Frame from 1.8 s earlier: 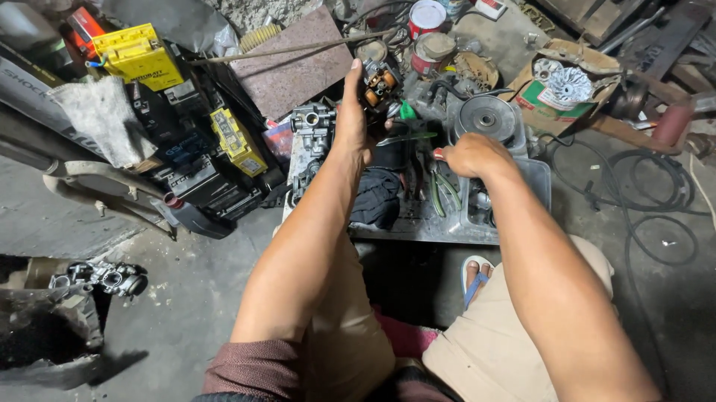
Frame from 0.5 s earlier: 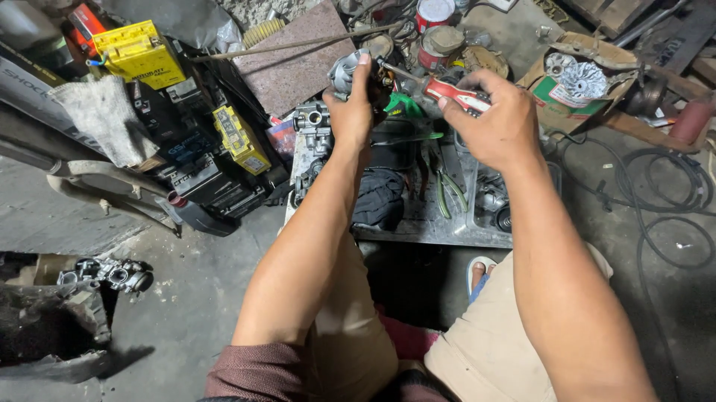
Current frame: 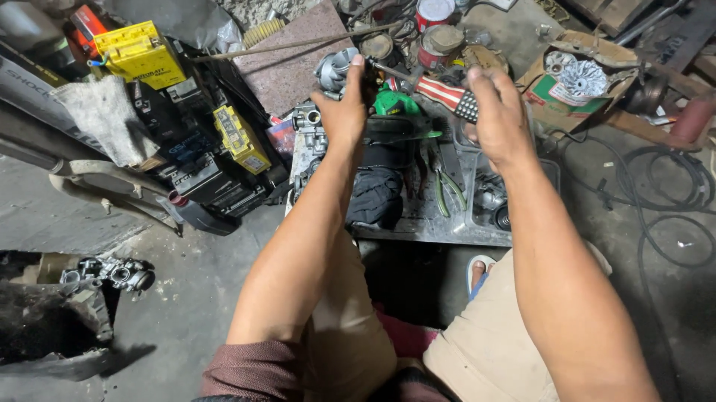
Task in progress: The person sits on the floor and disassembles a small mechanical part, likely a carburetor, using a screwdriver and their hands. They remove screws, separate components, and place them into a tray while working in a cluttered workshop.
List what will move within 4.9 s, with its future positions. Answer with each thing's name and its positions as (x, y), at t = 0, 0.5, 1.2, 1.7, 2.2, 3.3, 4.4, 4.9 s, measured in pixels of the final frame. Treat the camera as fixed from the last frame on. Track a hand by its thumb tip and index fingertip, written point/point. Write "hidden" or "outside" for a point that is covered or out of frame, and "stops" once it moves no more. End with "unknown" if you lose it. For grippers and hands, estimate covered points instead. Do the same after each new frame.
carburetor body with orange floats: (350, 76) (346, 81) (355, 85) (349, 86) (344, 85) (346, 76) (375, 79) (376, 81)
screwdriver with stars-and-stripes handle: (434, 90) (427, 89) (431, 89) (426, 88) (426, 89) (433, 87) (455, 65) (441, 131)
left hand: (358, 63)/(326, 89) (355, 65)/(329, 94) (359, 69)/(333, 100) (353, 69)/(330, 97) (349, 69)/(322, 97) (357, 64)/(327, 85) (346, 54)/(379, 69) (344, 59)/(381, 62)
right hand: (478, 74)/(466, 81) (457, 103)/(464, 81) (465, 74)/(469, 78) (465, 90)/(467, 79) (449, 101)/(464, 87) (471, 74)/(460, 93) (483, 69)/(463, 73) (435, 153)/(453, 155)

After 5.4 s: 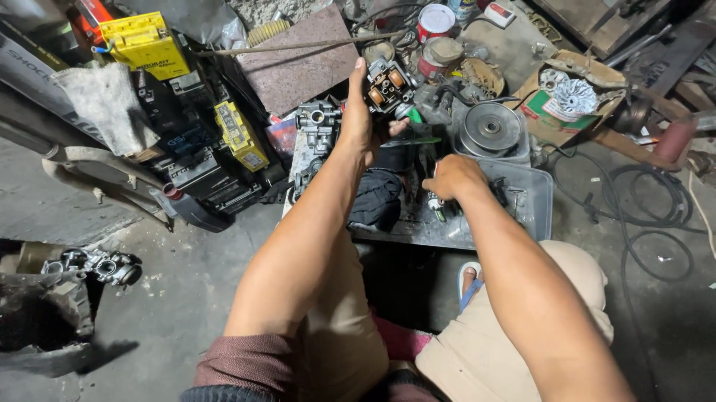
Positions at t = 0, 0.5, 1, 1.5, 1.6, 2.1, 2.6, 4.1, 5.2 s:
carburetor body with orange floats: (388, 88) (389, 88) (387, 88) (430, 100) (453, 111) (538, 160) (531, 154) (453, 104) (505, 167)
silver carburetor float bowl: hidden (492, 200) (492, 200) (492, 200) (492, 200) (492, 200) hidden (508, 119) (523, 75)
left hand: (357, 62)/(398, 74) (356, 63)/(399, 80) (352, 61)/(398, 78) (410, 71)/(436, 99) (435, 79)/(457, 108) (538, 124)/(520, 150) (529, 122)/(515, 149) (431, 82)/(456, 94) (526, 180)/(483, 144)
right hand: (431, 187)/(445, 186) (424, 197)/(445, 194) (427, 200)/(439, 195) (449, 174)/(468, 169) (470, 171)/(483, 163) (547, 189)/(550, 188) (514, 218)/(516, 214) (517, 111)/(537, 83) (559, 62)/(525, 56)

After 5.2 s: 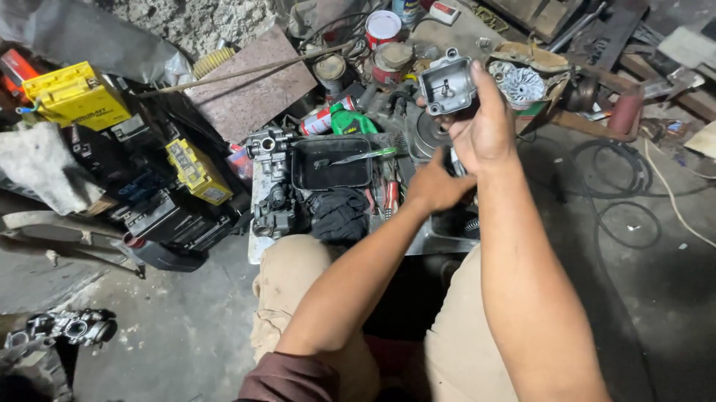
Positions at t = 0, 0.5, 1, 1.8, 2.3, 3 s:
carburetor body with orange floats: (458, 170) hidden hidden hidden hidden (440, 221)
silver carburetor float bowl: (447, 86) (437, 91) (432, 93) (383, 113) (358, 127) (324, 102)
left hand: (478, 180)/(434, 149) (462, 202)/(468, 182) (458, 199)/(459, 182) (391, 150)/(370, 90) (363, 162)/(342, 107) (343, 134)/(304, 78)
right hand: (479, 69)/(449, 66) (468, 71)/(438, 71) (462, 75)/(430, 76) (407, 95)/(391, 94) (379, 115)/(376, 114) (385, 160)/(392, 153)

